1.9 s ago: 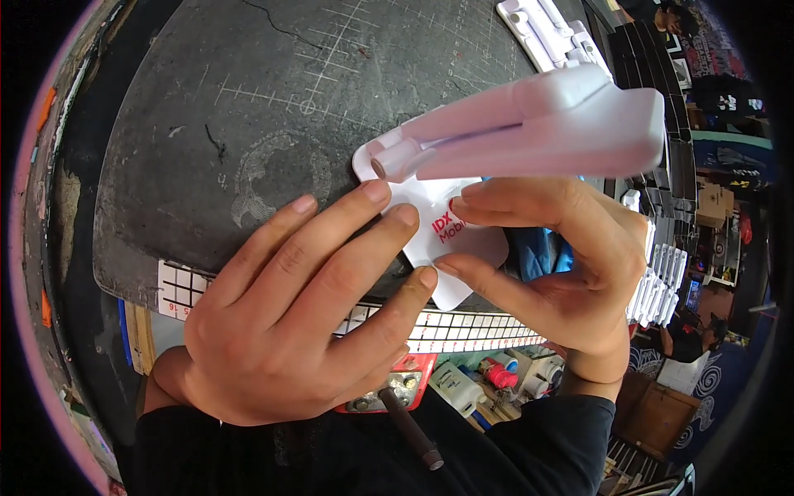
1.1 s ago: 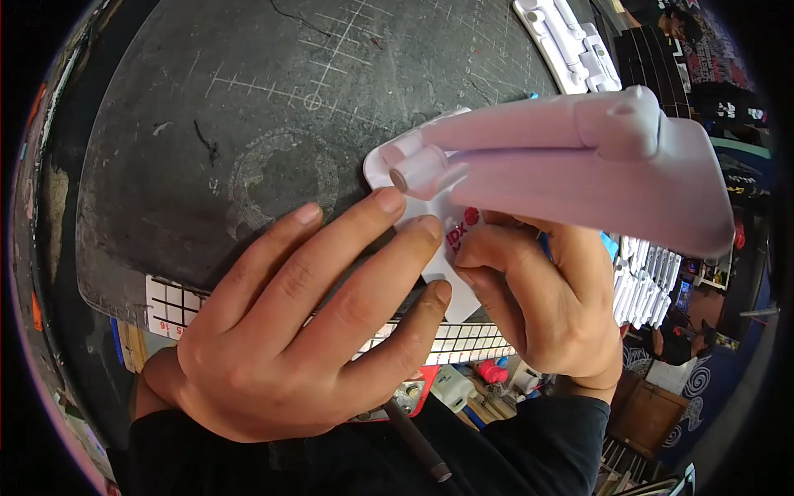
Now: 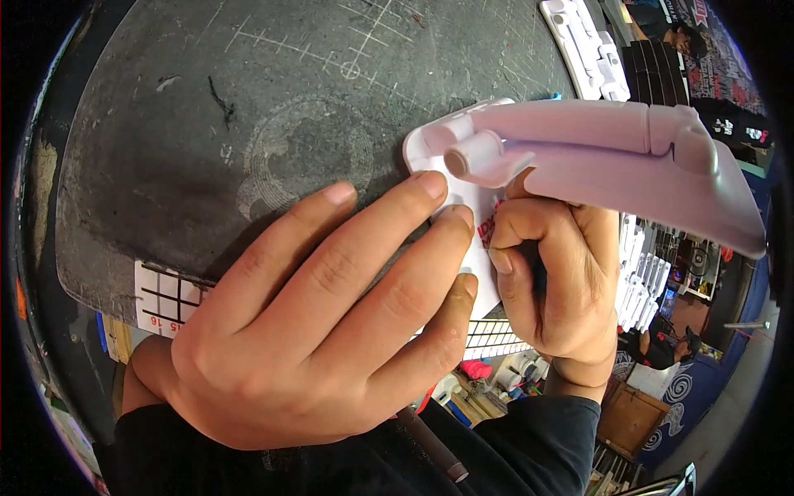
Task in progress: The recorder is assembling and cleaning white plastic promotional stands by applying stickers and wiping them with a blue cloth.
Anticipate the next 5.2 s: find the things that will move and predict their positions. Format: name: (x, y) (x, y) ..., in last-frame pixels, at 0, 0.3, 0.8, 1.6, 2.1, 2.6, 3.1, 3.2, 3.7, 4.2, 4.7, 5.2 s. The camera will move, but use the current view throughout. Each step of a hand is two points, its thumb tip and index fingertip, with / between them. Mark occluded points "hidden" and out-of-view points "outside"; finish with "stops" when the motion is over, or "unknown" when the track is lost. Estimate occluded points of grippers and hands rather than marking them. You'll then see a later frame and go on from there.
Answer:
left hand: (406, 344)/(444, 284) (408, 340)/(444, 281) (403, 343)/(442, 282) (432, 346)/(432, 278) (440, 347)/(433, 276) (434, 347)/(435, 275) (431, 346)/(435, 278) (430, 344)/(435, 277) (429, 344)/(434, 275) (431, 343)/(437, 273) (406, 340)/(437, 271) (400, 338)/(435, 269)
right hand: (495, 242)/(504, 241) (494, 250)/(504, 247) (499, 247)/(508, 244) (477, 259)/(497, 237) (486, 237)/(502, 228) (490, 231)/(502, 227) (497, 227)/(508, 227) (496, 225)/(508, 227) (500, 224)/(512, 223) (503, 221)/(512, 223) stops

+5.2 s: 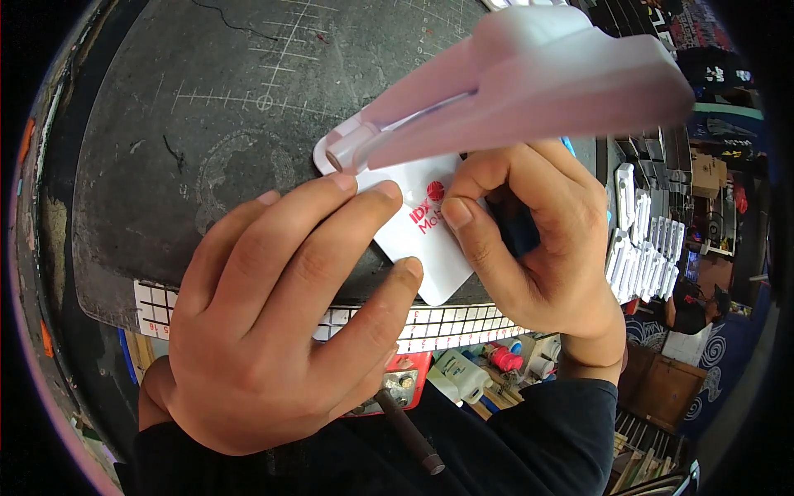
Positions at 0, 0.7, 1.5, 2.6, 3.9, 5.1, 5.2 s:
left hand: (373, 334)/(392, 264) (373, 337)/(393, 263) (383, 334)/(397, 266) (385, 332)/(399, 263) (378, 332)/(394, 266) (390, 330)/(399, 262) (389, 330)/(398, 262)
right hand: (458, 202)/(465, 203) (443, 237)/(457, 202) (446, 207)/(456, 208) (456, 205)/(466, 206) (456, 209)/(460, 194) (450, 190)/(452, 182) (448, 189)/(452, 184)

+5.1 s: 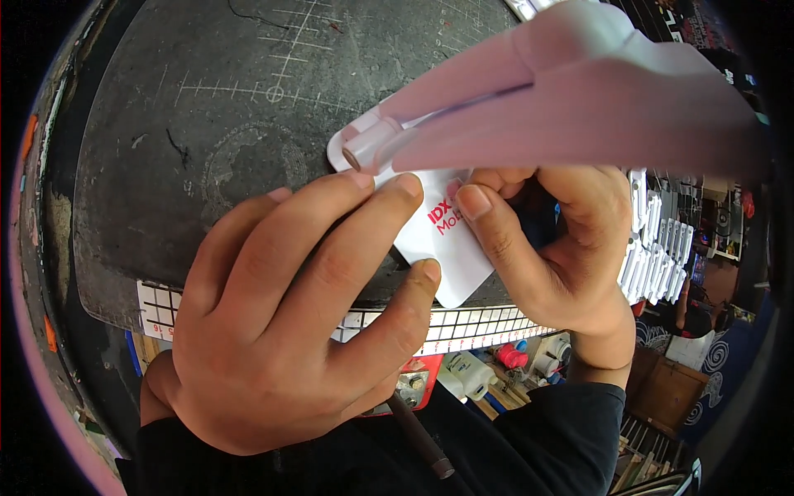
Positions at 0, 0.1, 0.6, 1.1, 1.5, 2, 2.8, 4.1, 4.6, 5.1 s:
left hand: (404, 331)/(415, 262) (403, 332)/(414, 262) (398, 332)/(412, 263) (392, 333)/(412, 264) (388, 334)/(414, 264) (393, 332)/(414, 261) (395, 332)/(417, 263) (383, 326)/(407, 228) (373, 318)/(372, 228) (394, 311)/(415, 221)
right hand: (468, 189)/(471, 181) (466, 188)/(471, 183) (469, 189)/(476, 185) (467, 188)/(478, 185) (471, 187)/(484, 183) (476, 185)/(490, 185) (477, 180)/(488, 180) (482, 183)/(470, 175) (474, 184)/(498, 184) (473, 187)/(497, 188)

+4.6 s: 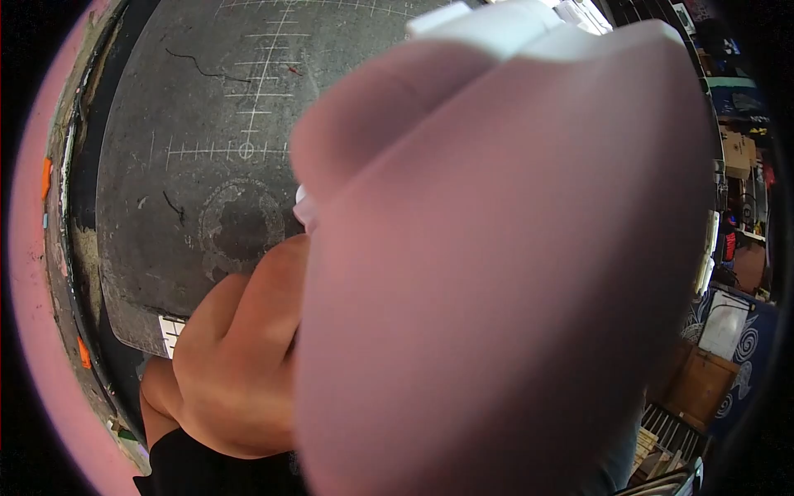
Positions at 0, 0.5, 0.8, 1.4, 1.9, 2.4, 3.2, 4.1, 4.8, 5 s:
left hand: (373, 337)/(364, 254) (390, 331)/(401, 247) (411, 324)/(425, 238) (391, 340)/(393, 256) (395, 338)/(392, 251) (390, 339)/(355, 274) (367, 343)/(353, 274) (398, 335)/(377, 265) (384, 337)/(372, 266) (386, 336)/(366, 262)
right hand: (455, 207)/(476, 207) (456, 209)/(478, 210) (450, 209)/(474, 209) (471, 233)/(455, 203) (450, 211)/(469, 218) (460, 258)/(456, 234) (459, 266)/(452, 232) (488, 274)/(477, 229) (488, 272)/(471, 232) (479, 263)/(466, 229)

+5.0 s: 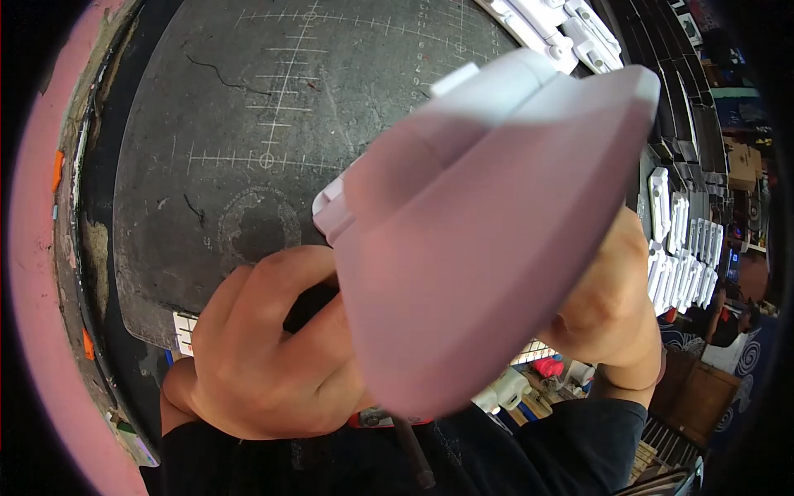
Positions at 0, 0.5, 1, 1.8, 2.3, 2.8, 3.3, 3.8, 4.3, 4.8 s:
left hand: (392, 339)/(376, 269) (384, 341)/(373, 271) (390, 334)/(378, 263) (372, 339)/(374, 274) (370, 337)/(372, 263) (405, 335)/(437, 251) (406, 342)/(409, 258) (392, 340)/(410, 258) (399, 339)/(417, 257) (394, 338)/(403, 265)
right hand: (482, 272)/(471, 240) (479, 262)/(464, 234) (480, 256)/(469, 234) (475, 247)/(494, 240) (477, 245)/(496, 243) (473, 240)/(488, 242) stops

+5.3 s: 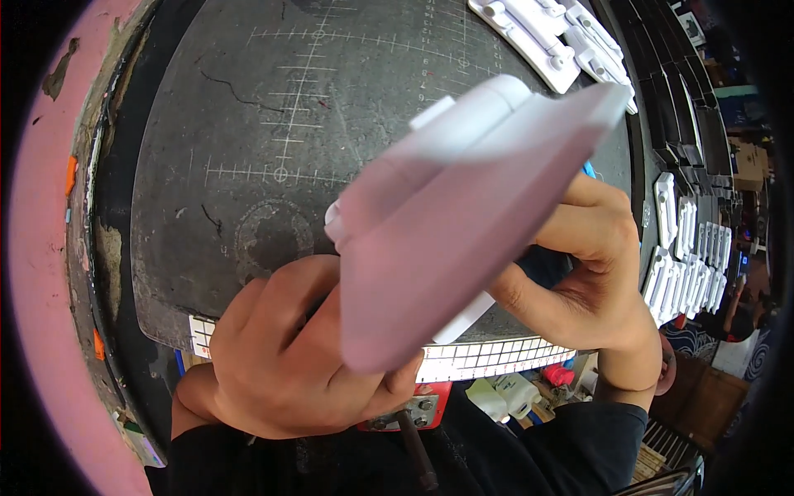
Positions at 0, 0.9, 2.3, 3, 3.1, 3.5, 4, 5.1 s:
clear sticker transfer film: hidden hidden (443, 268) hidden hidden hidden hidden (460, 252)
left hand: (404, 330)/(398, 267) (393, 354)/(388, 288) (394, 348)/(390, 279) (409, 352)/(406, 298) (420, 351)/(410, 294) (431, 347)/(415, 281) (426, 330)/(424, 272) (433, 362)/(414, 280)
right hand: (484, 274)/(478, 247) (495, 290)/(470, 278) (471, 289)/(464, 253) (471, 251)/(474, 238) (480, 255)/(483, 241) (491, 259)/(490, 235) (474, 278)/(476, 249) (493, 246)/(495, 236)

